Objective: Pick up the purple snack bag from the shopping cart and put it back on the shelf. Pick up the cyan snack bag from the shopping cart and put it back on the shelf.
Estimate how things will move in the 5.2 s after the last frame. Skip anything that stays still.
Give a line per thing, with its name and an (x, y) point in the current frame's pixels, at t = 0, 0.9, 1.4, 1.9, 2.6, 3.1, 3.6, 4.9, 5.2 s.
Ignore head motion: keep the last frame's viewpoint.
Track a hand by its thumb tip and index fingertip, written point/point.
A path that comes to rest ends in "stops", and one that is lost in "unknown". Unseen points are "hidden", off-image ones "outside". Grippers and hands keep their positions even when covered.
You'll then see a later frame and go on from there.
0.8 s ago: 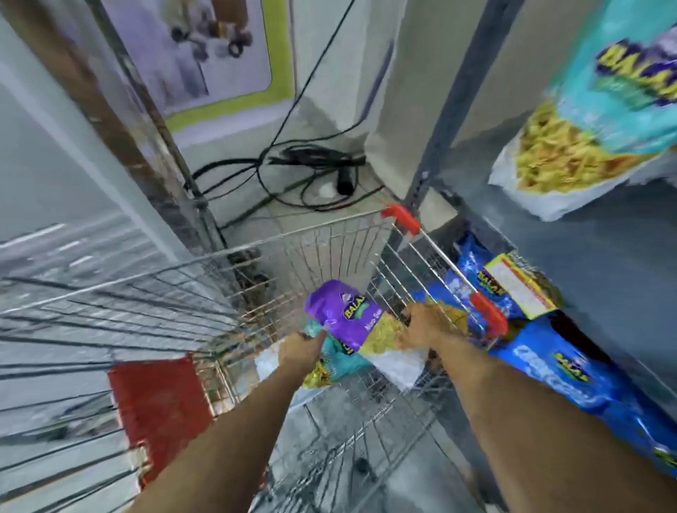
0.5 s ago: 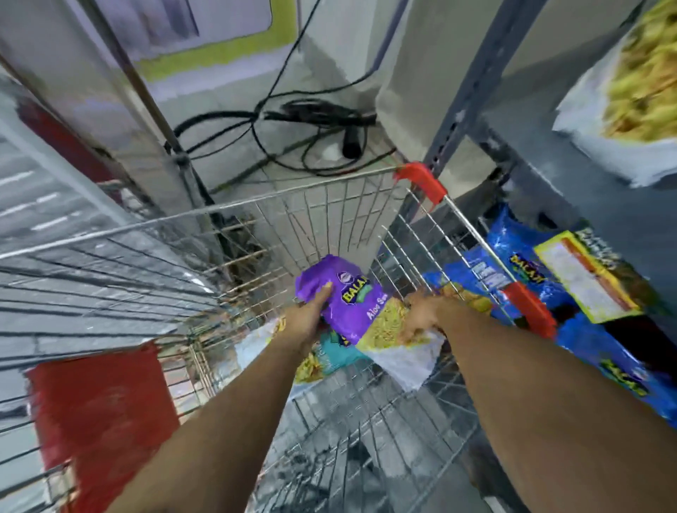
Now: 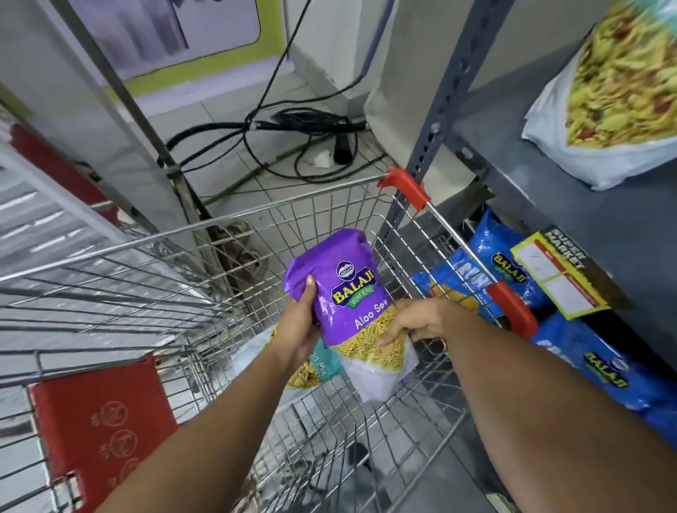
purple Balaji Aloo Sev bag: (353, 310) outside hidden outside outside stops
cyan Balaji Khatta Mitha bag: (307, 368) (307, 368) (307, 368) (307, 368) (307, 368) (307, 368) (313, 340) hidden hidden
right hand: (378, 356)/(376, 334) outside unknown

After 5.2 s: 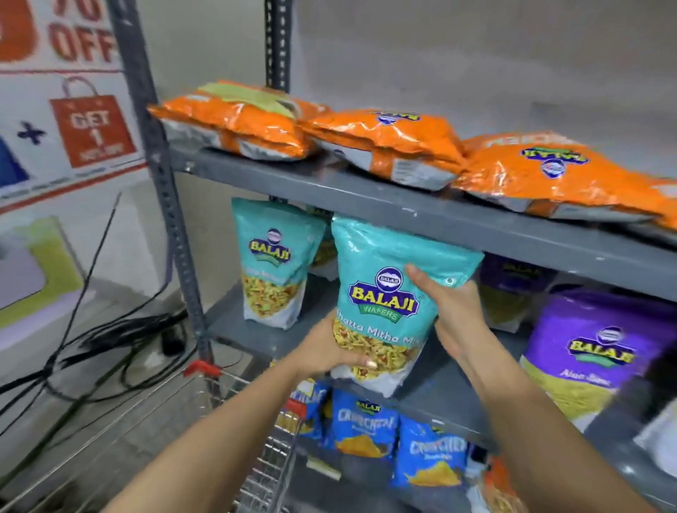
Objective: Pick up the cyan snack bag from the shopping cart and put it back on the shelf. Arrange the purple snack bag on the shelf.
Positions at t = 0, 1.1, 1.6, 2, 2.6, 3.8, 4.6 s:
purple Balaji Aloo Sev bag: (587, 360) (587, 360) (587, 360) (587, 360) (587, 360) (543, 344) (531, 344)
cyan Balaji Khatta Mitha bag: (389, 307) (399, 296) (398, 297) (396, 299) stops
cyan Balaji Khatta Mitha bag: (273, 262) (273, 262) (275, 258) (269, 263) (271, 285) stops
purple Balaji Aloo Sev bag: (662, 439) hidden hidden hidden hidden outside outside
left hand: (371, 365)/(358, 316) (345, 338)/(325, 323) (300, 316)/(240, 288) (297, 320)/(239, 291) (289, 322)/(265, 307) (572, 419)/(506, 353) (560, 420)/(494, 353)
right hand: (407, 273)/(414, 257) (386, 350)/(396, 327) (376, 358)/(391, 328) (372, 359)/(390, 333) (390, 363)/(418, 329) (667, 450)/outside (655, 451)/outside

